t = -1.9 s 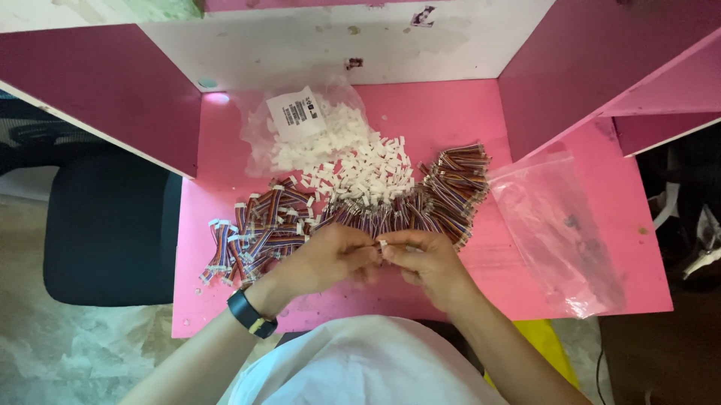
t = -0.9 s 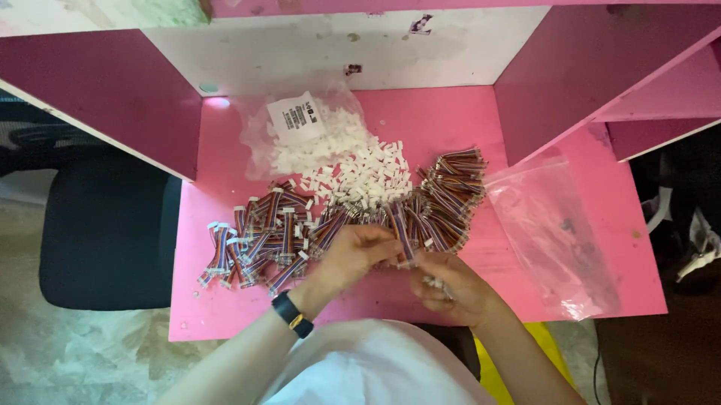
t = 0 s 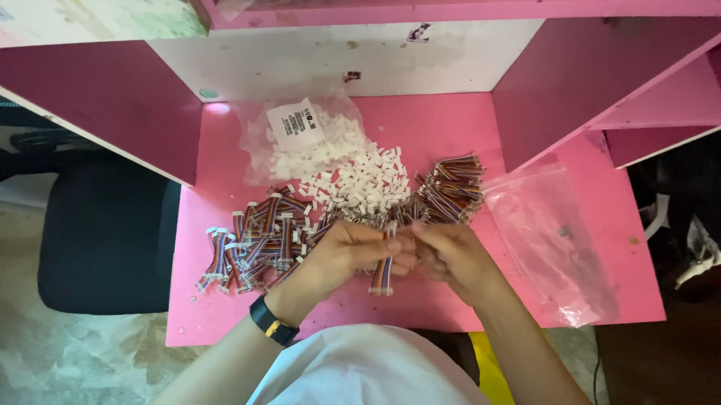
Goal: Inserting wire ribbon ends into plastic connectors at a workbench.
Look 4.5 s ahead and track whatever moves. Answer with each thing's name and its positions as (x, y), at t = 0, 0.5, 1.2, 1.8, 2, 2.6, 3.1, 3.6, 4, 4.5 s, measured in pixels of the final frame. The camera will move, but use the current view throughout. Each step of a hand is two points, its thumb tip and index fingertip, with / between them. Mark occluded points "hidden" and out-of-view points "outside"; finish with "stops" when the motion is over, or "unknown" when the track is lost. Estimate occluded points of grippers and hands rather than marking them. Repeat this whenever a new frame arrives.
multicolored wire ribbon: (385, 261) (371, 258) (358, 275) (356, 276) (353, 278) (346, 278) (346, 279) (344, 278) (361, 273) (366, 273)
small white plastic connector: (392, 227) (386, 223) (384, 249) (382, 251) (386, 261) (388, 264) (384, 266) (381, 266) (383, 269) (384, 272)
handful of white plastic connectors: (427, 266) (424, 253) (419, 263) (418, 282) (422, 286) (426, 280) (426, 281) (416, 261) stops
left hand: (397, 241)/(406, 257) (381, 237)/(390, 240) (372, 260)/(383, 264) (371, 260)/(381, 262) (372, 268)/(382, 273) (373, 271)/(378, 279) stops
right hand: (411, 217)/(424, 258) (412, 208)/(396, 213) (401, 236)/(386, 232) (393, 262)/(378, 249) (394, 272)/(381, 260) (400, 269)/(386, 255) (393, 269)/(384, 259) (386, 274)/(383, 259) (391, 275)/(386, 262) (390, 278)/(387, 268)

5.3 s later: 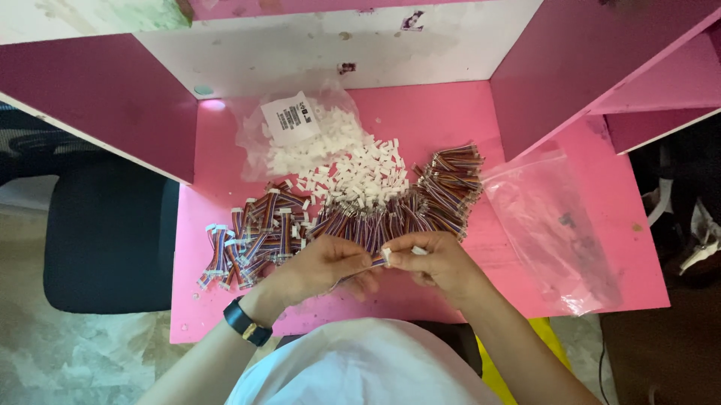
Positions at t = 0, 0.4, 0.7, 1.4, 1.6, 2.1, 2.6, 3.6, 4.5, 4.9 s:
multicolored wire ribbon: (360, 269) (369, 262) (370, 257) (379, 247) (374, 247) (365, 250) (376, 245) (373, 247) (363, 250) (373, 243)
small white plastic connector: (386, 256) (383, 258) (386, 251) (392, 241) (388, 239) stops
handful of white plastic connectors: (419, 251) (414, 255) (430, 270) (431, 264) (425, 265) stops
left hand: (367, 262)/(377, 277) (370, 261)/(374, 275) (366, 254)/(370, 265) (376, 247)/(383, 249) (372, 251)/(375, 252) (367, 254)/(372, 255) (366, 255)/(373, 256) (366, 252)/(372, 251) (372, 254)/(374, 254) (368, 245)/(374, 242)
right hand: (391, 262)/(389, 251) (385, 267)/(382, 255) (393, 253)/(384, 245) (400, 241)/(388, 235) (395, 245)/(387, 236) (392, 237)/(384, 233) (395, 239)/(387, 236) stops

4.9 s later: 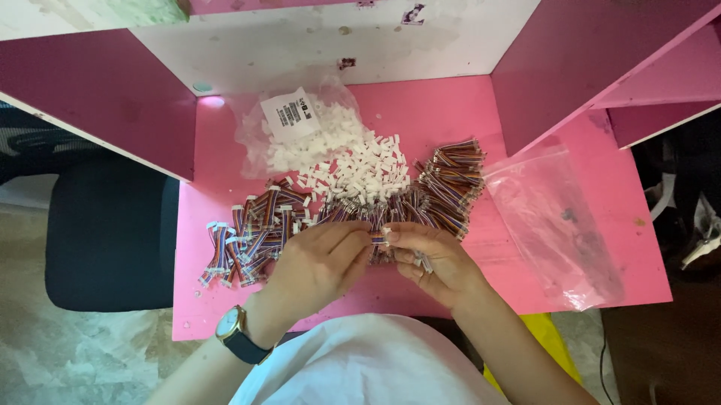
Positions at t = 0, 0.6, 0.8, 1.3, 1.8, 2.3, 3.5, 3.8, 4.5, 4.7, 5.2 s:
multicolored wire ribbon: (373, 240) (368, 244) (372, 244) (370, 243) (373, 250) (369, 247) (373, 258) (376, 255) hidden hidden hidden
multicolored wire ribbon: hidden hidden hidden hidden hidden hidden hidden hidden (443, 209) (451, 204) (429, 221)
small white plastic connector: (386, 233) (386, 236) (386, 236) (384, 236) (385, 243) (377, 246) (381, 256) (383, 254) hidden hidden hidden
handful of white plastic connectors: (424, 262) (422, 264) (422, 265) (420, 265) (415, 245) (408, 248) (412, 257) (414, 253) hidden hidden hidden
left hand: (367, 241)/(373, 238) (364, 251)/(369, 246) (365, 248)/(366, 244) (365, 249)/(366, 245) (357, 253)/(361, 262) (361, 256)/(362, 274) (373, 265)/(366, 271) (380, 260)/(375, 268) (367, 224)/(359, 223) (409, 242)/(411, 245) (390, 239)/(392, 249)
right hand: (394, 239)/(384, 229) (391, 241)/(384, 230) (391, 240)/(383, 231) (390, 243)/(383, 232) (386, 249)/(379, 236) (378, 255)/(375, 245) (383, 261)/(378, 251) (383, 261)/(384, 254) (462, 227)/(466, 225) (472, 214)/(470, 227) (450, 230)/(450, 236)

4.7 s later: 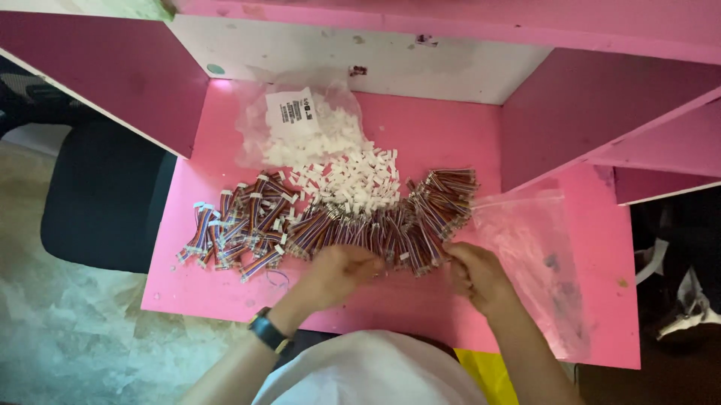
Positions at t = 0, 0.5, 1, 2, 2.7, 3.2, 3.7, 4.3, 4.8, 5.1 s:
multicolored wire ribbon: (431, 233) (405, 246) (400, 256) (396, 283) (366, 279) (368, 290) (370, 290) (359, 296) (356, 288) (355, 284)
small white plastic connector: hidden hidden hidden hidden (390, 251) (394, 269) (398, 270) (400, 274) (398, 270) (396, 267)
handful of white plastic connectors: hidden hidden (421, 286) hidden (426, 273) (424, 292) (432, 291) (443, 289) stops
left hand: (375, 267)/(379, 269) (361, 259)/(362, 268) (394, 268)/(408, 265) (408, 267)/(411, 282) (381, 261)/(387, 268) (386, 283)/(396, 290) (389, 284)/(398, 289) (386, 293)/(383, 305) (386, 281)/(391, 291) (383, 272)/(390, 281)
right hand: (450, 247)/(446, 259) (424, 260)/(423, 265) (414, 271)/(408, 282) (400, 238)/(407, 259) (412, 259)/(399, 244) (406, 278)/(391, 267) (402, 270)/(395, 263) (413, 273)/(397, 264) (410, 273)/(398, 263) (410, 273)/(398, 256)

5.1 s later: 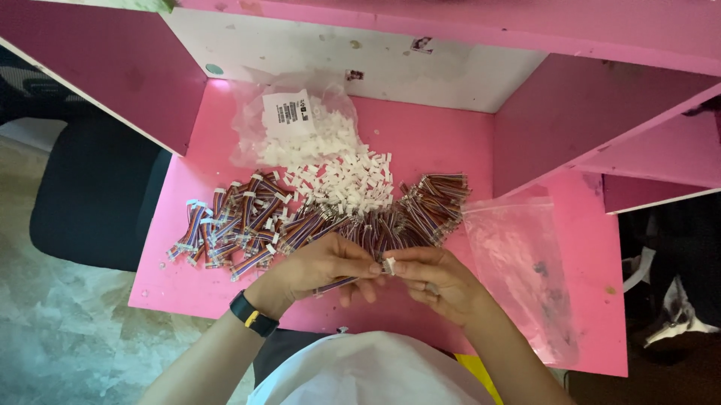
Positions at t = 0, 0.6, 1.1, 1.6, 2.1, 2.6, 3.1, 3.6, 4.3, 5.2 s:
multicolored wire ribbon: (347, 280) (351, 280) (364, 271) (367, 264) hidden hidden hidden hidden hidden hidden
multicolored wire ribbon: hidden hidden hidden hidden hidden (448, 205) (386, 232) (374, 229) (376, 288) (368, 292)
handful of white plastic connectors: (431, 289) (423, 277) (416, 266) (410, 268) (416, 271) (421, 274) (427, 276) hidden hidden hidden
left hand: (376, 269)/(382, 278) (377, 278)/(378, 280) (374, 267)/(375, 281) (358, 280)/(368, 277) (286, 237)/(285, 220) (300, 223)/(308, 216) (385, 248)/(388, 252) (385, 245)/(393, 247) (401, 269)/(383, 287) (384, 267)/(385, 283)
right hand: (403, 272)/(391, 255) (399, 268)/(390, 257) (385, 273)/(383, 264) (379, 273)/(377, 261) (426, 231)/(427, 239) (463, 223)/(464, 221) (411, 250)/(416, 279) (389, 261)/(382, 272) (384, 244)/(384, 259) (381, 251)/(377, 251)

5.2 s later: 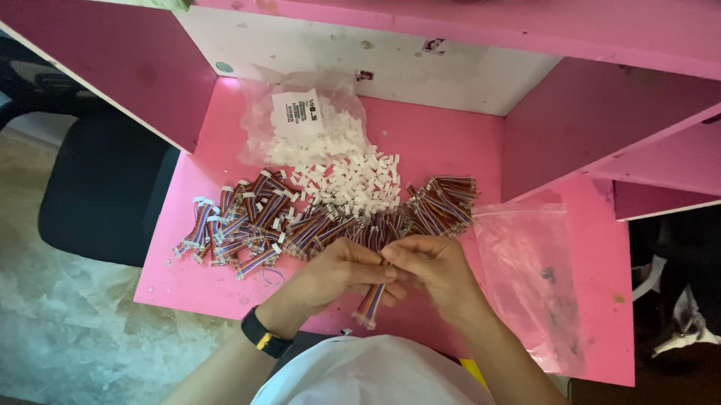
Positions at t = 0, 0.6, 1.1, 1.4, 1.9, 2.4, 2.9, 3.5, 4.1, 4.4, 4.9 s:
multicolored wire ribbon: (375, 295) (361, 273) (363, 278) (363, 282) (367, 296) (350, 290) (350, 287) (349, 287) (362, 283) (370, 278) (372, 274)
small white plastic connector: hidden (382, 243) (384, 257) (390, 263) (399, 286) (393, 275) (392, 273) (389, 278) (387, 278) (386, 275) (386, 270)
handful of white plastic connectors: hidden (417, 270) (409, 269) (413, 293) (417, 298) (427, 293) (433, 296) (424, 274) (421, 274) stops
left hand: (391, 271)/(392, 287) (376, 254)/(384, 260) (373, 267)/(383, 274) (379, 271)/(387, 281) (386, 292)/(394, 298) (382, 281)/(382, 289) (380, 280)/(381, 289) (378, 284)/(377, 287) (377, 284)/(376, 284) (377, 281)/(375, 287) (374, 273)/(377, 281)
right hand: (389, 254)/(384, 254) (416, 250)/(394, 234) (409, 257)/(395, 245) (399, 273)/(387, 261) (397, 279)/(385, 275) (401, 274)/(392, 264) (400, 276)/(390, 261) (398, 282)/(393, 270) (392, 281)/(389, 273) (389, 278)/(389, 272) (384, 278)/(385, 270)

